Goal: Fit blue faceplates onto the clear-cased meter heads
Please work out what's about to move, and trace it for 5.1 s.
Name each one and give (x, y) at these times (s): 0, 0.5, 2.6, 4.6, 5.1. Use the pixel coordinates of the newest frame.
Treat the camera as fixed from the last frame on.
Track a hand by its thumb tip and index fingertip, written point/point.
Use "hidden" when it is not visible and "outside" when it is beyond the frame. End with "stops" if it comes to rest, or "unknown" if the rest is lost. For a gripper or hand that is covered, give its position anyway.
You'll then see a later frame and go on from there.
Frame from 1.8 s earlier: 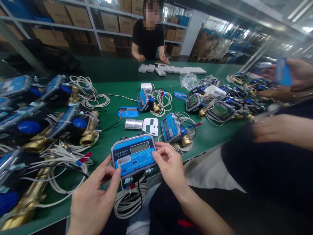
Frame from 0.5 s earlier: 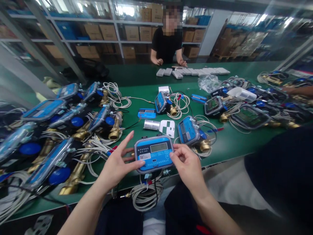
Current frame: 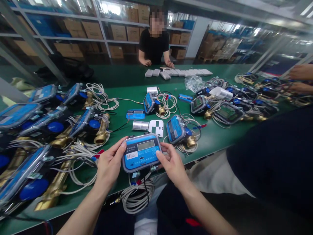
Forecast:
meter with blue faceplate and coiled cable: (142, 153) (141, 156) (104, 142) hidden (101, 148)
meter with blue faceplate and coiled cable: (176, 129) (176, 129) (176, 131) hidden (113, 94)
clear-cased meter without faceplate: (199, 104) (199, 104) (199, 104) (199, 104) (191, 109)
left hand: (126, 142)/(127, 139) (123, 144)/(124, 136) (112, 136)/(98, 127) unknown
right hand: (156, 152)/(159, 147) (155, 152)/(156, 149) (171, 114)/(178, 120) unknown

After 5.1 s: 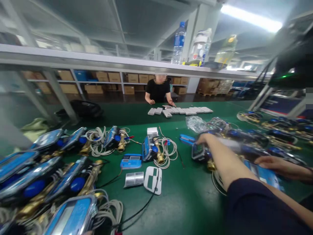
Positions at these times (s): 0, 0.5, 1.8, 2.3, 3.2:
clear-cased meter without faceplate: (192, 155) (185, 159) (171, 233) (159, 204) (159, 204)
blue faceplate: (132, 161) (132, 161) (132, 161) (132, 161) (126, 156)

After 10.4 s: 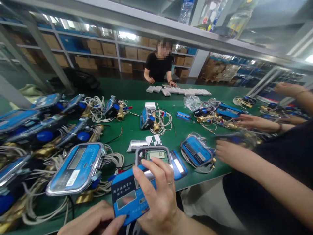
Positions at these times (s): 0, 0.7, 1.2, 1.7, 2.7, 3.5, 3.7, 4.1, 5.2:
blue faceplate: (132, 194) (106, 141) (90, 110) (95, 115) (93, 122) (117, 127) (112, 121) (114, 123) (146, 149)
curled strip of silver labels: (137, 146) (135, 147) (129, 145) (129, 152) (138, 138) hidden hidden hidden hidden
small silver label sticker: hidden hidden hidden hidden hidden (142, 145) (137, 148) (137, 156) (120, 156)
right hand: (132, 193)/(132, 169) (141, 148)/(141, 143) (141, 143)/(132, 141) (127, 152)/(126, 149) (143, 135)/(152, 110) (146, 142)/(147, 141) (143, 147)/(142, 144) (148, 139)/(145, 137) (168, 147)/(169, 149)

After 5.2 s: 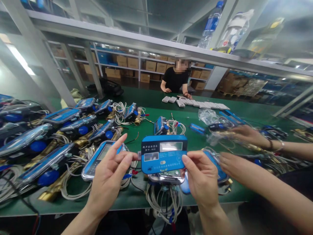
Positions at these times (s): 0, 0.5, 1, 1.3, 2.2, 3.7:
blue faceplate: (164, 154) (156, 155) (156, 154) (157, 154) (157, 154) (160, 155)
left hand: (131, 152)/(123, 134) (123, 150)/(124, 137) (123, 151)/(124, 139) (123, 151)/(126, 140) (137, 156)/(127, 139) unknown
right hand: (184, 155)/(185, 157) (175, 156)/(175, 159) (174, 155)/(175, 159) (174, 155)/(175, 158) (174, 155)/(176, 158) (179, 159)/(178, 163)

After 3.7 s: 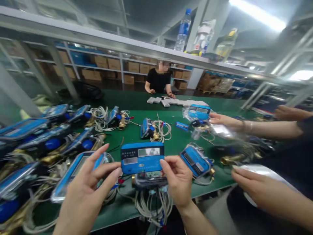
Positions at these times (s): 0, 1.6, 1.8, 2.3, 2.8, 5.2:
blue faceplate: (142, 158) (145, 157) (146, 156) (146, 158) (149, 161) (173, 223)
small silver label sticker: hidden (133, 160) (133, 159) (135, 161) (139, 164) (158, 227)
right hand: (161, 159)/(161, 163) (163, 158)/(163, 162) (163, 157)/(164, 161) (163, 158)/(164, 162) (167, 162)/(168, 166) outside/(200, 233)

